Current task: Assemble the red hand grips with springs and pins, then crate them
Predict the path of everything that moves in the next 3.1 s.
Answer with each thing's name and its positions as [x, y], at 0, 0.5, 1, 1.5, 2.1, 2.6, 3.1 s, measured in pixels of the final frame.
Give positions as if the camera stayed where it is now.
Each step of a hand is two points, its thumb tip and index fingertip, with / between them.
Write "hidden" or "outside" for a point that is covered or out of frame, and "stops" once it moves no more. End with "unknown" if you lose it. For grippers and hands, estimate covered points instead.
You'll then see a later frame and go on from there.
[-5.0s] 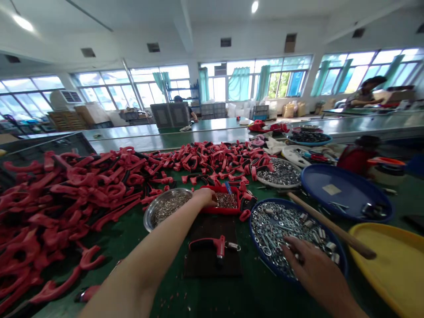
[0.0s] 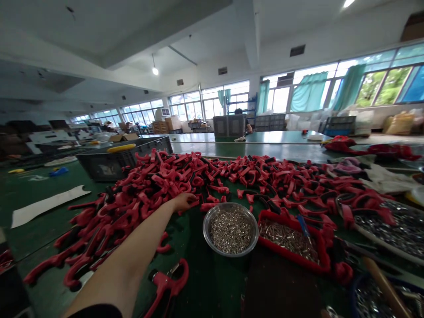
red hooked grip handle: [193, 202] [207, 202] [235, 242] outside outside outside outside
left hand: [195, 210]/[201, 203] [204, 203]/[206, 200] unknown

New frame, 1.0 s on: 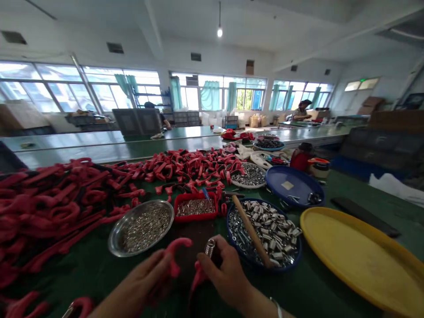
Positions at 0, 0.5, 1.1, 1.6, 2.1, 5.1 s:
red handle with metal spring: [201, 268] [227, 305] [227, 292] [226, 315] outside [205, 268]
red hooked grip handle: [146, 233] [204, 266] [208, 278] [214, 295] [216, 303] [201, 248]
nearly empty blue round tray: [293, 186] [293, 186] [293, 186] [293, 186] [293, 186] [281, 181]
right hand: [203, 254]/[207, 255] [222, 280]/[224, 288] [221, 287]/[217, 280] [219, 300]/[219, 310] [221, 312]/outside [321, 179]/[316, 169]

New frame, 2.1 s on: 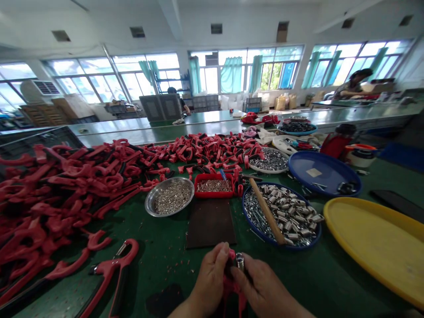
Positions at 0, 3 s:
red handle with metal spring: [237, 277] [220, 236]
red hooked grip handle: [229, 260] [217, 220]
nearly empty blue round tray: [323, 174] [306, 163]
left hand: [227, 245]/[232, 261] [224, 241]/[212, 213]
right hand: [233, 266]/[233, 277] [359, 163]/[354, 152]

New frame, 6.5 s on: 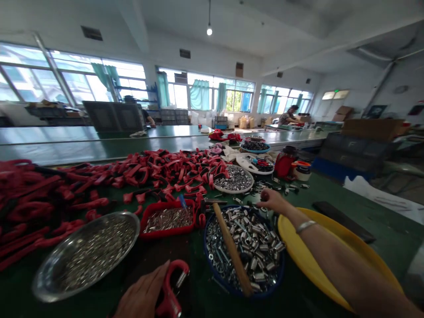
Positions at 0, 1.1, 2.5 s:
red handle with metal spring: [169, 304] [174, 294] [169, 299]
red hooked grip handle: [170, 276] [173, 266] [168, 272]
left hand: [171, 316]/[170, 262] outside/[167, 261] [151, 226]/[150, 219]
right hand: [258, 197]/[260, 197] [229, 230]/[235, 225] [169, 218]/[171, 212]

